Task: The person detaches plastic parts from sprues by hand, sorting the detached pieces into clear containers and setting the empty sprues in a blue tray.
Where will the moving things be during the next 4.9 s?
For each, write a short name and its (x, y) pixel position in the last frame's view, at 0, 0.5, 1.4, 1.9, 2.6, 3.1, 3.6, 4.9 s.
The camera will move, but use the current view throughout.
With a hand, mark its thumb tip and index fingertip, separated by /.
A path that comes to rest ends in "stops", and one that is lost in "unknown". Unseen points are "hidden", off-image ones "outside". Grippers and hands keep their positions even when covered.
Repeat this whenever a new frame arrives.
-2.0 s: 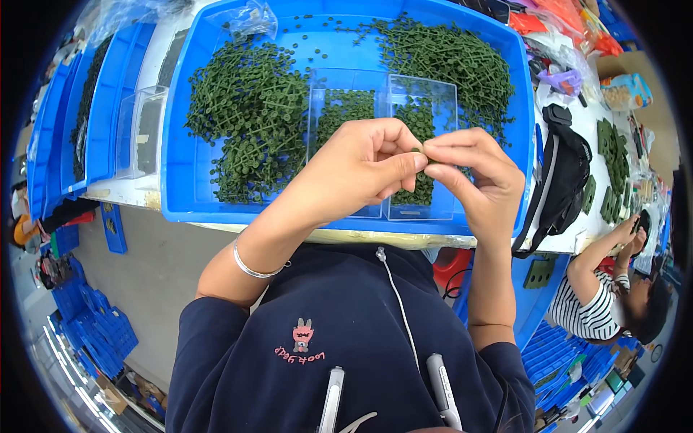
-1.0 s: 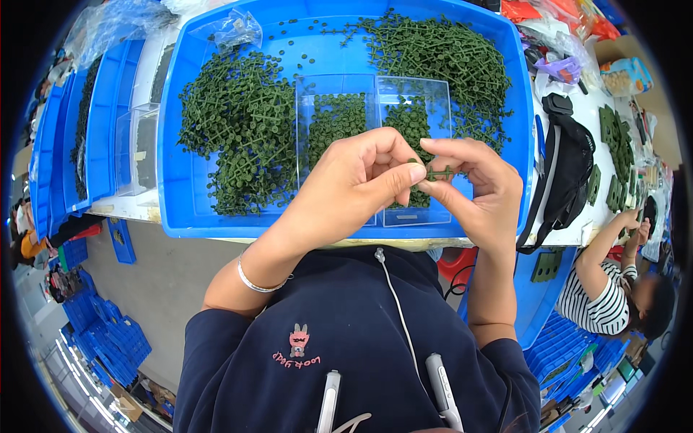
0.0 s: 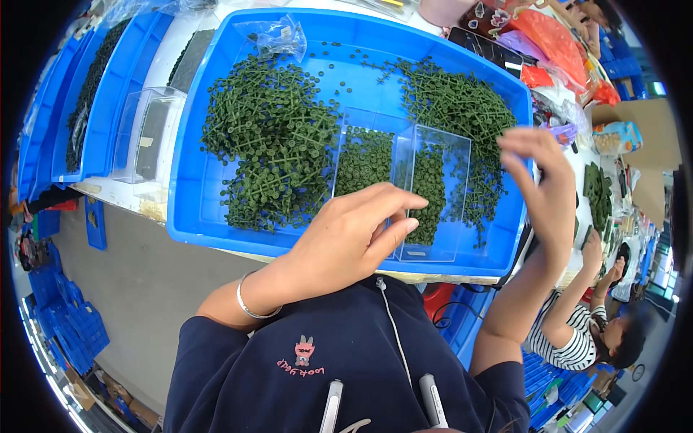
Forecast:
left hand: (406, 223)/(421, 201) (364, 229)/(378, 212) (341, 219)/(355, 206) (341, 222)/(357, 212) (345, 230)/(361, 217) (343, 228)/(358, 214) (342, 222)/(359, 209) (341, 220)/(358, 208)
right hand: (505, 160)/(506, 139) (375, 57)/(372, 56) (400, 162)/(387, 153) (421, 61)/(416, 60) (408, 80)/(412, 76) (393, 112)/(383, 107) (366, 88)/(369, 88) (380, 95)/(373, 88)

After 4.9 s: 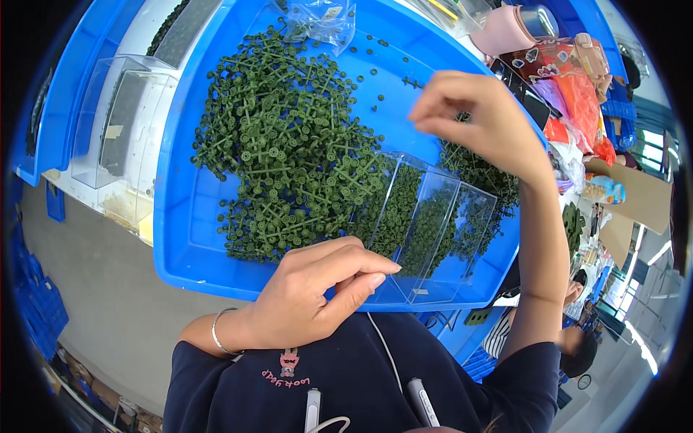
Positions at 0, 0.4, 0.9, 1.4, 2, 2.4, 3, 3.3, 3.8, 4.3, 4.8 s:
left hand: (376, 279)/(396, 269) (372, 275)/(391, 267) (373, 278)/(392, 269) (374, 272)/(392, 263) (290, 186)/(320, 164) (338, 67)/(343, 60) (338, 78)/(331, 68) (369, 72)/(361, 64) (387, 126)/(382, 117) (339, 96)/(333, 84) (387, 244)/(402, 243)
right hand: (426, 129)/(420, 120) (391, 137)/(385, 130) (430, 156)/(424, 144) (362, 84)/(361, 77) (438, 207)/(438, 200) (360, 84)/(356, 71) (391, 96)/(390, 90) (425, 97)/(418, 89) (353, 81)/(352, 71) (440, 177)/(437, 168) (374, 109)/(372, 98)

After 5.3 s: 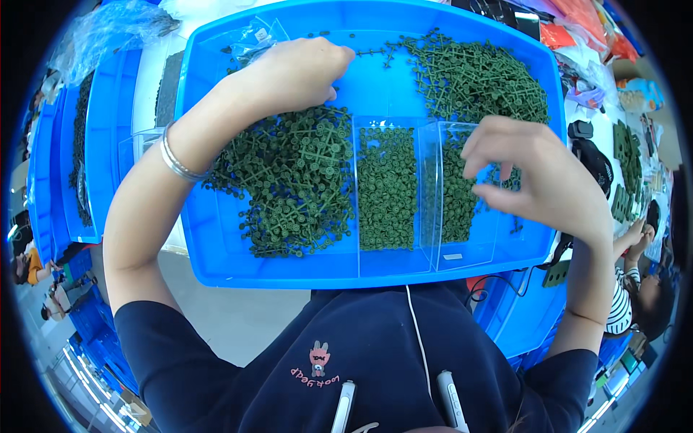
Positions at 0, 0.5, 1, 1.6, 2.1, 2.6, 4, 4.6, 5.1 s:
left hand: (327, 85)/(327, 72) (465, 205)/(466, 192) (344, 72)/(348, 60) (305, 59)/(308, 53) (304, 48)/(308, 44) (315, 49)/(337, 33) (285, 62)/(295, 61) (282, 58)/(295, 56) (339, 69)/(334, 62)
right hand: (487, 179)/(489, 169) (375, 41)/(352, 28) (346, 66)/(331, 61) (353, 62)/(349, 58) (344, 67)/(332, 55) (362, 58)/(362, 51) (331, 68)/(331, 63) (353, 62)/(350, 54) (490, 94)/(489, 88)

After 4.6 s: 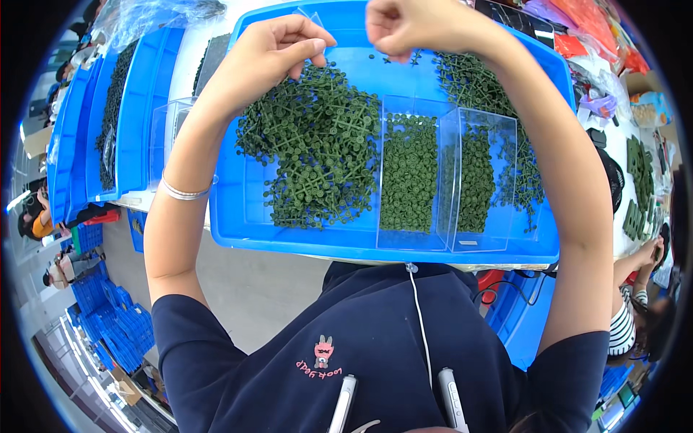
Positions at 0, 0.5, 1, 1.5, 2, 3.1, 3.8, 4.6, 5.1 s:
green plastic sprue: hidden hidden hidden hidden hidden hidden hidden (420, 168) (436, 181)
left hand: (322, 42)/(333, 44) (369, 64)/(366, 57) (375, 54)/(374, 49) (370, 49)/(372, 43) (377, 49)/(371, 44) (405, 221)/(409, 218) (339, 140)/(330, 131) (408, 183)/(415, 143) (417, 192)/(422, 176)
right hand: (385, 52)/(382, 47) (503, 84)/(503, 80) (450, 58)/(450, 58) (405, 57)/(391, 50) (433, 61)/(421, 53) (433, 91)/(426, 76) (366, 134)/(355, 119) (436, 171)/(422, 149) (446, 186)/(441, 168)

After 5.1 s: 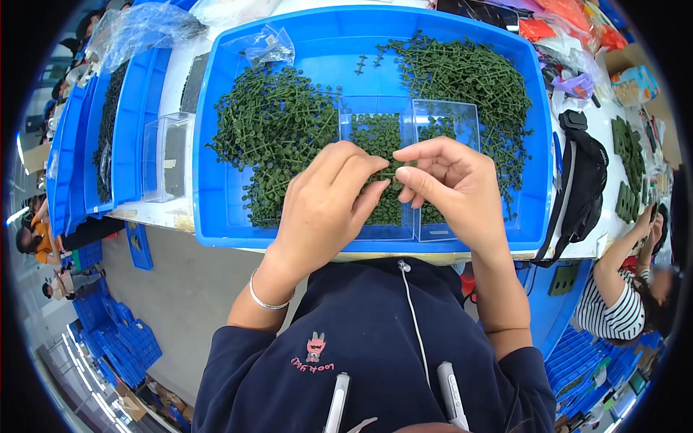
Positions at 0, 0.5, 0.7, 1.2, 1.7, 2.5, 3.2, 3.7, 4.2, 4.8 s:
green plastic sprue: (394, 170) (395, 174) (399, 176) (418, 173) (443, 167) (450, 162) hidden hidden hidden hidden
green plastic sprue: hidden hidden hidden hidden hidden hidden hidden (320, 161) (377, 189) (356, 175)
left hand: (378, 182)/(378, 166) (386, 183)/(378, 176) (383, 184)/(376, 190) (395, 184)/(390, 178) (442, 170)/(429, 182) (441, 176)/(440, 170) (325, 134)/(319, 117) (315, 159)/(307, 149) (379, 185)/(372, 153) (354, 175)/(347, 172)
right hand: (404, 173)/(398, 157) (403, 179)/(403, 160) (413, 178)/(413, 168) (424, 178)/(423, 154) (444, 192)/(451, 162) (463, 172)/(455, 159) (447, 166)/(446, 151) (380, 177)/(370, 135) (392, 195)/(383, 175) (380, 184)/(377, 168)

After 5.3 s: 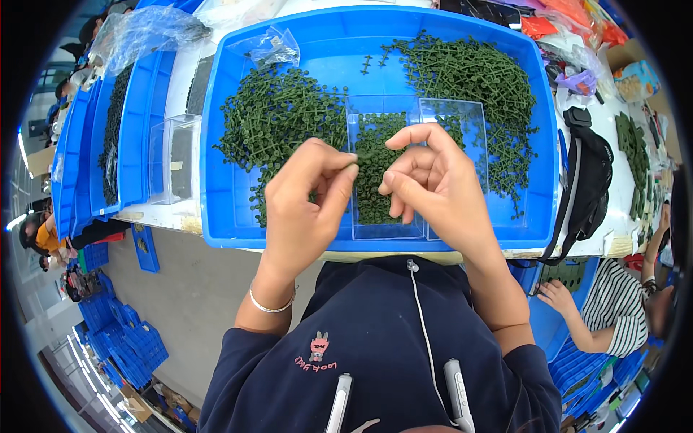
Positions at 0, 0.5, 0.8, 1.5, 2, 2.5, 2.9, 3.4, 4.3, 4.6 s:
green plastic sprue: (364, 160) (386, 169) (437, 181) (458, 170) (471, 162) hidden hidden hidden hidden hidden
left hand: (353, 168)/(347, 162) (383, 168)/(377, 170) (432, 179)/(425, 180) (451, 157)/(444, 163) (457, 165)/(453, 167) (452, 172)/(453, 165) (348, 137)/(344, 130) (302, 141)/(296, 142) (266, 171)/(261, 169) (285, 181)/(284, 170)
right hand: (390, 179)/(389, 152) (401, 193)/(397, 159) (439, 197)/(444, 176) (463, 177)/(469, 162) (471, 174)/(473, 146) (461, 194)/(476, 137) (544, 159)/(546, 143) (487, 161)/(486, 145) (312, 160)/(302, 132) (313, 177)/(294, 148)

